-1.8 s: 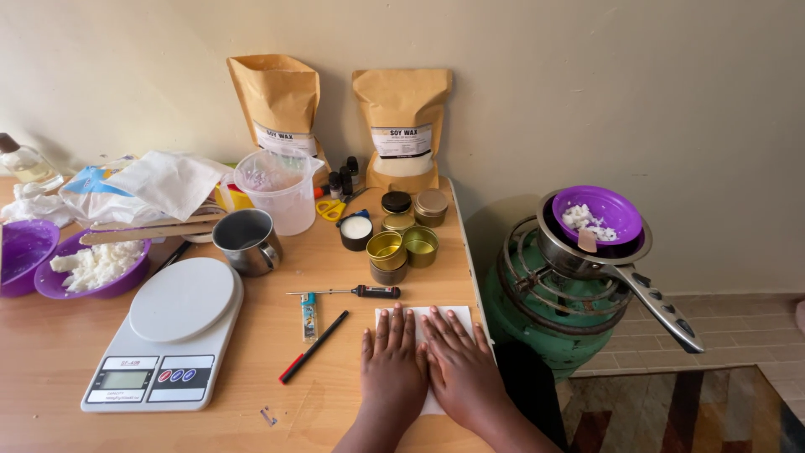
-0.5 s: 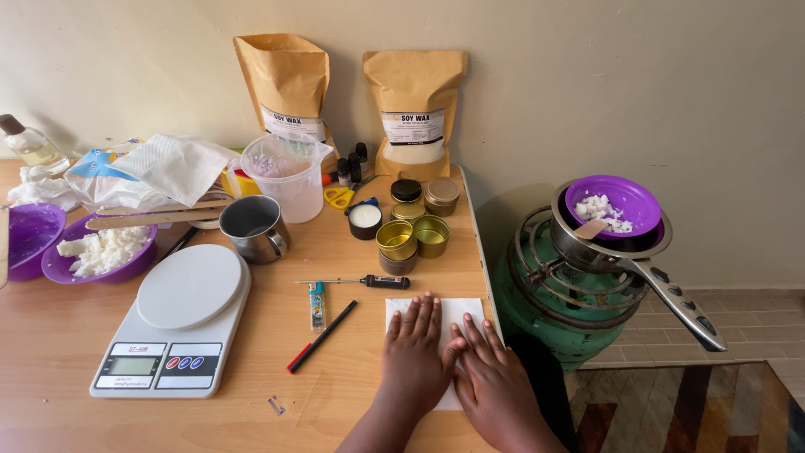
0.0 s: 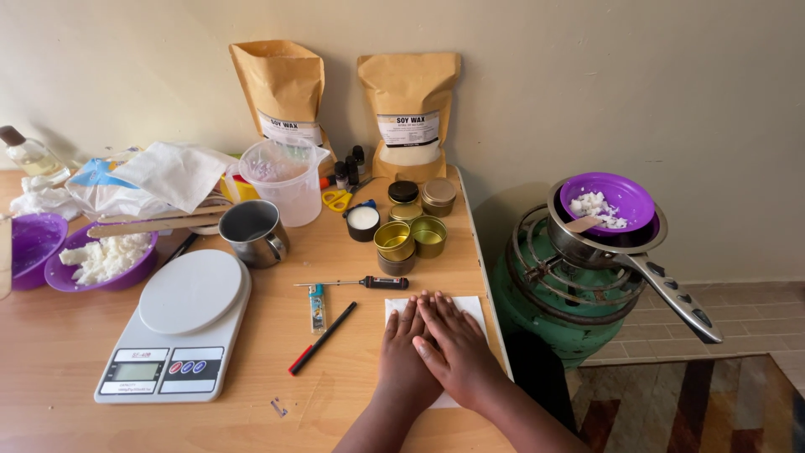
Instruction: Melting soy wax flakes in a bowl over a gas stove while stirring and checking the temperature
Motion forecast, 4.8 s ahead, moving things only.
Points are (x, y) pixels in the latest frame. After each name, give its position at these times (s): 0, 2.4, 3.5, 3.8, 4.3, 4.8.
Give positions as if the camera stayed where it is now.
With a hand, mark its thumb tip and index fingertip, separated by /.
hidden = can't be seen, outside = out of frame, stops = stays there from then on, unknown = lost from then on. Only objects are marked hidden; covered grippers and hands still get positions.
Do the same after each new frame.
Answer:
wooden stirring stick: (584, 224) (584, 224) (635, 205) (643, 209) (636, 211) (632, 208)
left hand: (450, 346)/(437, 298) (510, 203)/(509, 199) (552, 197)/(549, 181) (573, 212)/(574, 211) (569, 212)/(569, 218) (570, 214)/(566, 223)
right hand: (419, 343)/(421, 301) (568, 331)/(567, 309) (646, 183)/(628, 186) (655, 188)/(636, 190) (647, 188)/(634, 196) (639, 189)/(629, 194)

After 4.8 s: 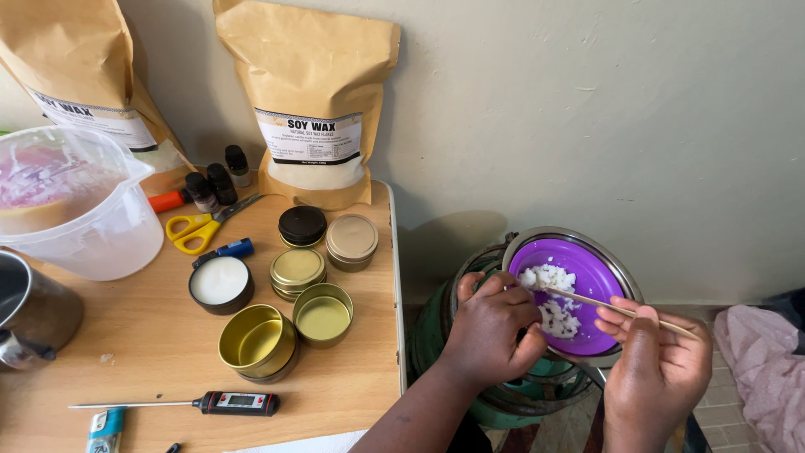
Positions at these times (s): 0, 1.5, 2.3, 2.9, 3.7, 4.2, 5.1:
wooden stirring stick: (618, 311) (645, 323) (640, 335) (615, 321) (657, 325) (634, 341) (621, 335)
right hand: (644, 310)/(627, 311) (684, 320)/(664, 326) (672, 341)/(681, 336) (637, 327)/(642, 326) (688, 326)/(695, 333) (665, 337)/(632, 331) (647, 330)/(657, 340)

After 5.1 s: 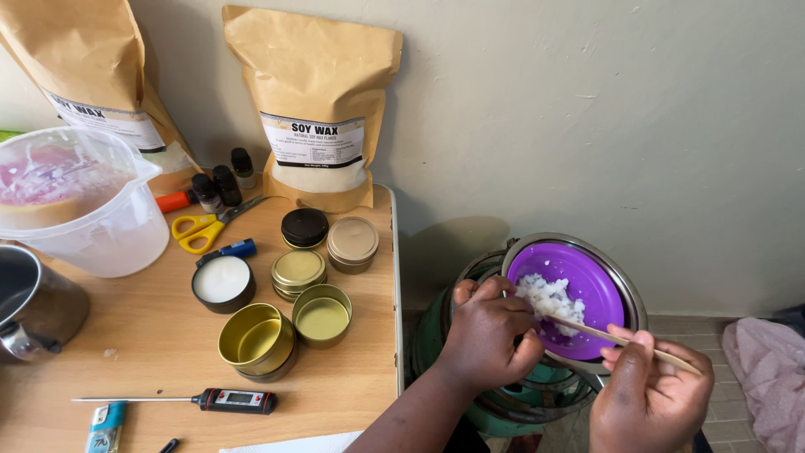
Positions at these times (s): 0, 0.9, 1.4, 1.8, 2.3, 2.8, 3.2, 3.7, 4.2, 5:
wooden stirring stick: (620, 341) (625, 345) (664, 341) (623, 320) (634, 347) (641, 357) (630, 333) (653, 354) (657, 352) (681, 380)
left hand: (529, 333)/(524, 341) (531, 334)/(532, 338) (532, 335)/(532, 339) (532, 337)/(532, 341) (530, 336)/(532, 340) (533, 338)/(529, 341) (532, 337)/(529, 342) (532, 336)/(529, 341) (535, 328)/(544, 297) (541, 331)/(550, 309)
right hand: (643, 334)/(654, 345) (655, 347)/(646, 350) (697, 340)/(691, 345) (649, 323)/(629, 316) (675, 346)/(635, 351) (678, 349)/(641, 372) (655, 326)/(656, 337) (679, 345)/(690, 348) (674, 353)/(668, 358) (675, 404)/(693, 397)

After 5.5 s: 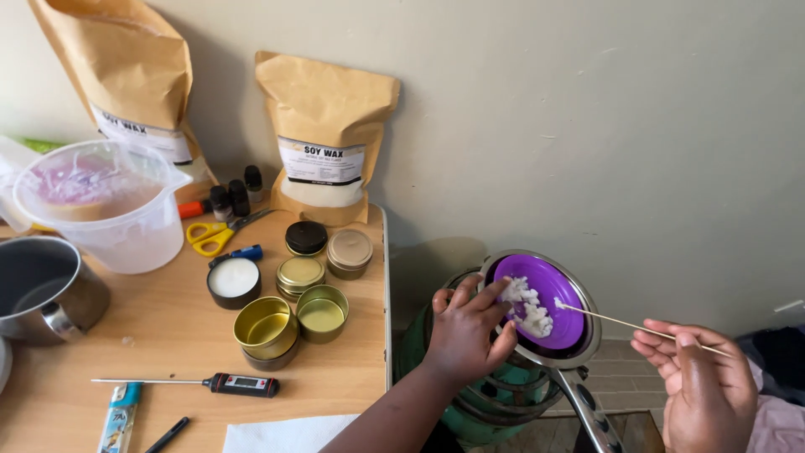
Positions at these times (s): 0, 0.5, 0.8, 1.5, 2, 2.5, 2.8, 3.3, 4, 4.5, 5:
wooden stirring stick: (644, 330) (607, 308) (591, 307) (585, 318) (601, 315) (618, 314) (615, 313) (597, 306) (593, 315) (577, 314) (578, 309)
left hand: (514, 325)/(514, 305) (511, 327)/(510, 326) (513, 331)/(514, 320) (512, 329)/(512, 324) (513, 327)/(512, 320) (505, 315)/(504, 279) (489, 298)/(486, 269) (487, 297)/(485, 271) (513, 341)/(511, 339) stops
right hand: (687, 338)/(674, 336) (642, 303)/(628, 305) (620, 299)/(606, 294) (611, 309)/(599, 302) (627, 305)/(618, 301) (647, 309)/(637, 305) (645, 313)/(637, 304) (619, 314)/(611, 301) (617, 323)/(604, 310) (605, 315)/(591, 302) (602, 314)/(595, 301)

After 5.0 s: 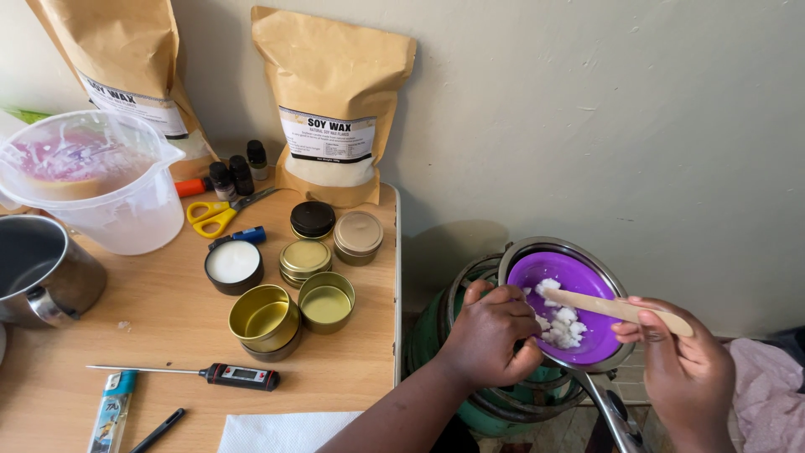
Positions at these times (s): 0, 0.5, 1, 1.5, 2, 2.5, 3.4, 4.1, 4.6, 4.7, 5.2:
wooden stirring stick: (616, 310) (619, 323) (635, 330) (634, 324) (636, 310) (616, 314) (615, 307) (642, 314) (639, 321) stops
left hand: (531, 343)/(533, 338) (536, 344)/(549, 332) (536, 345)/(535, 340) (538, 348)/(534, 348) (539, 350)/(536, 347) (535, 349)/(536, 343) (536, 351)/(528, 346) (536, 349)/(534, 343) (535, 349)/(535, 342) (534, 349)/(534, 343) (538, 349)/(541, 339)
right hand: (645, 317)/(637, 301) (655, 319)/(633, 313) (674, 322)/(656, 324) (647, 321)/(638, 322) (665, 321)/(658, 323) (653, 317)/(642, 297) (654, 313)/(646, 301) (680, 318)/(670, 309) (679, 322)/(667, 312) (674, 323)/(661, 314) (674, 326)/(664, 321)

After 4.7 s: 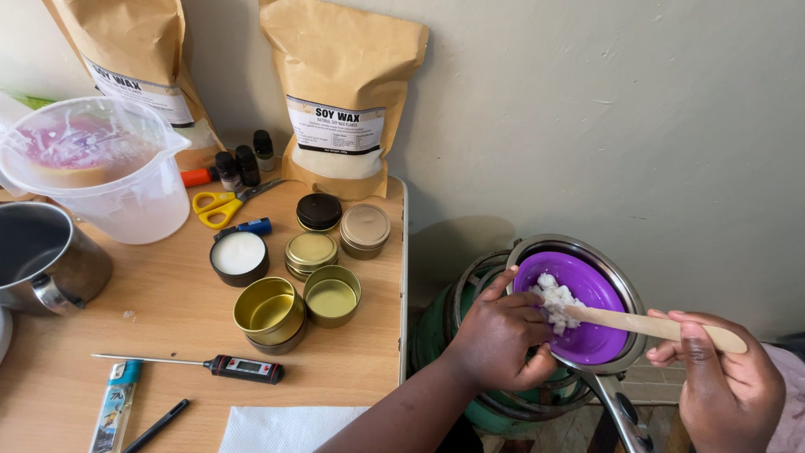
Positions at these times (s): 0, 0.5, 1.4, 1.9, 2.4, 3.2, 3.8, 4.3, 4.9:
wooden stirring stick: (653, 326) (656, 327) (646, 349) (618, 374) stops
small purple bowl of wax flakes: (570, 307) (572, 309) (567, 293) (590, 301) (580, 319) stops
left hand: (545, 349)/(544, 343) (549, 350)/(551, 339) (552, 349)/(559, 328) (585, 331)/(602, 310) outside outside outside/(292, 437) outside outside
right hand: (690, 326)/(677, 316) (690, 329)/(680, 323) (742, 406)/(726, 361) unknown

